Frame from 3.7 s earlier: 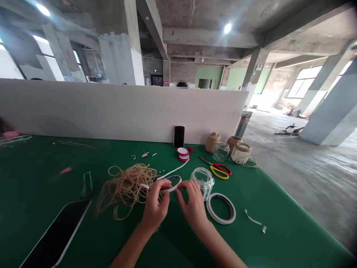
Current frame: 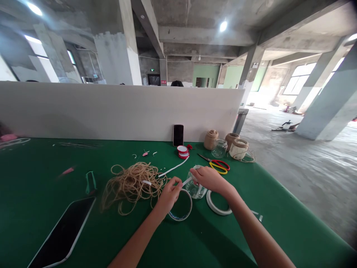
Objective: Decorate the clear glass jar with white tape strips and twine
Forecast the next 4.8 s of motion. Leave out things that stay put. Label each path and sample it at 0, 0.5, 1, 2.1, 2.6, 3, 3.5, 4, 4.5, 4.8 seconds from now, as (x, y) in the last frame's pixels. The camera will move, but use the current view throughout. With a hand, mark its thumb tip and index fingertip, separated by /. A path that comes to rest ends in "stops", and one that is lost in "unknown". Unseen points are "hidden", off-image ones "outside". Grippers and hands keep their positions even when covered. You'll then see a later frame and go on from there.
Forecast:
clear glass jar: (196, 185) (196, 184) (196, 185) (197, 184) (199, 183) (199, 183) (200, 183) (198, 184) (199, 181) (203, 177)
thin white tape roll with blue-printed core: (180, 205) (180, 206) (179, 206) (180, 204) (180, 196) (180, 195) (179, 193) (172, 190) (168, 191) (169, 191)
left hand: (183, 182)/(181, 187) (183, 184)/(181, 189) (184, 185)/(181, 190) (182, 186)/(180, 193) (183, 184)/(177, 195) (183, 184)/(177, 196) (183, 185)/(179, 197) (178, 184)/(175, 197) (173, 185)/(170, 198) (178, 186)/(174, 196)
right hand: (195, 175)/(196, 181) (194, 175)/(193, 180) (188, 176)/(201, 184) (197, 177)/(203, 181) (202, 175)/(207, 179) (202, 175)/(208, 180) (202, 175)/(208, 179) (197, 171)/(202, 182) (200, 169)/(202, 177) (207, 159)/(208, 173)

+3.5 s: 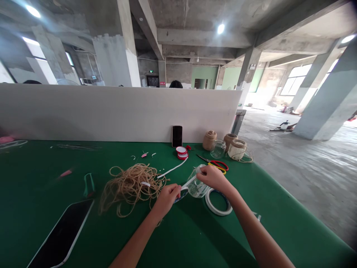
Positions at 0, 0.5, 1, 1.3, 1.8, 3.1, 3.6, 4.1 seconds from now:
clear glass jar: (198, 184) (196, 184) (198, 182) (201, 178) (203, 177) (200, 197) (196, 194) (184, 181)
thin white tape roll with blue-printed core: (178, 194) (171, 191) (166, 192) (167, 192) (166, 187) (175, 194) (182, 199) (168, 188)
left hand: (181, 186)/(178, 198) (177, 185)/(174, 198) (172, 186)/(169, 199) (177, 186)/(173, 197) (168, 182)/(169, 189) (180, 196)/(183, 197) (173, 194)/(180, 183) (164, 177)/(168, 171)
right hand: (201, 175)/(206, 180) (195, 171)/(200, 183) (199, 170)/(200, 178) (205, 160)/(206, 173) (217, 165)/(215, 173) (207, 175)/(212, 185) (203, 178)/(203, 182) (200, 179)/(194, 179)

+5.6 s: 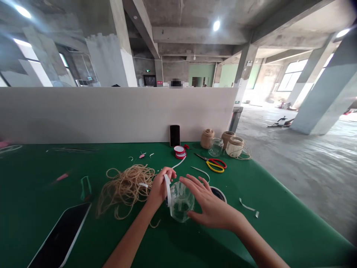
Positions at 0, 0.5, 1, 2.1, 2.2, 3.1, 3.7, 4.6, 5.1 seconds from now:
thin white tape roll with blue-printed core: (167, 191) (157, 224) (175, 218) (176, 226) (176, 226) (174, 228) (169, 227) (165, 227) (151, 219)
left hand: (171, 170)/(175, 175) (154, 206)/(157, 210) (170, 216)/(176, 211) (191, 227)/(195, 213) (190, 227)/(196, 213) (188, 226)/(193, 213) (180, 228)/(189, 213) (180, 231)/(188, 214) (162, 222)/(176, 211)
right hand: (194, 214)/(182, 181) (183, 207)/(184, 177) (194, 216)/(195, 219) (191, 181)/(190, 184) (191, 181)/(190, 184) (188, 182)/(184, 181) (191, 188)/(183, 189) (192, 189)/(185, 191) (193, 190)/(186, 191)

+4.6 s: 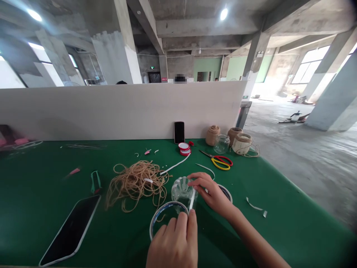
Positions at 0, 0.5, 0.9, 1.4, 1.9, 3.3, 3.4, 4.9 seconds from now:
thin white tape roll with blue-printed core: (169, 222) (155, 213) (153, 204) (159, 200) (153, 217) (148, 209) (146, 211) (150, 216)
left hand: (184, 226)/(192, 211) (165, 217)/(180, 206) (161, 209)/(177, 202) (160, 203)/(168, 191) (160, 198)/(159, 207) (160, 215)/(167, 207) (159, 213)/(166, 204) (162, 233)/(167, 238)
right hand: (196, 186)/(189, 187) (197, 186)/(190, 187) (197, 187)/(190, 187) (198, 189)/(189, 188) (193, 193)/(190, 190) (192, 194)/(190, 191) (192, 194)/(190, 190) (188, 197)/(183, 197)

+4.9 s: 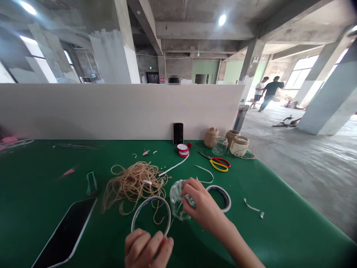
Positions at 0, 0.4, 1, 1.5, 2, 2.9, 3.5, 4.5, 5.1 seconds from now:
thin white tape roll with blue-printed core: (151, 220) (150, 222) (148, 227) (150, 223) (147, 218) (154, 179) (156, 179) (154, 181) (155, 186)
right hand: (188, 199)/(184, 200) (187, 199)/(182, 199) (186, 219)/(180, 218) (187, 219)/(182, 217) (188, 218)/(186, 223) (189, 198)/(188, 203) (189, 199)/(186, 195) (196, 199)/(186, 201) (184, 193)/(185, 193)

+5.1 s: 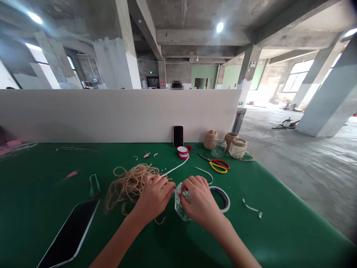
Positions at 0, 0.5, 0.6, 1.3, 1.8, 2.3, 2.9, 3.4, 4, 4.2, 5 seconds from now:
clear glass jar: (182, 202) (178, 195) (179, 193) (178, 199) (186, 198) (189, 198) stops
thin white tape roll with blue-printed core: (158, 184) (162, 185) (162, 187) (148, 185) (155, 180) (163, 195) stops
left hand: (172, 188)/(174, 188) (168, 198)/(175, 197) (169, 202)/(174, 205) (156, 195)/(159, 197) (167, 182)/(171, 183) (183, 193)/(187, 191) (187, 196)/(191, 200) (187, 198)/(192, 197) (187, 193)/(194, 187) (186, 193)/(195, 187) (182, 189)/(193, 184)
right hand: (185, 193)/(185, 193) (184, 193)/(183, 194) (184, 193)/(183, 194) (182, 190)/(182, 192) (197, 193)/(194, 193) (202, 197)/(199, 195) (199, 204)/(196, 200) (199, 201)/(195, 201) (199, 199)/(197, 202) (200, 195)/(200, 200) (194, 195)/(194, 190)

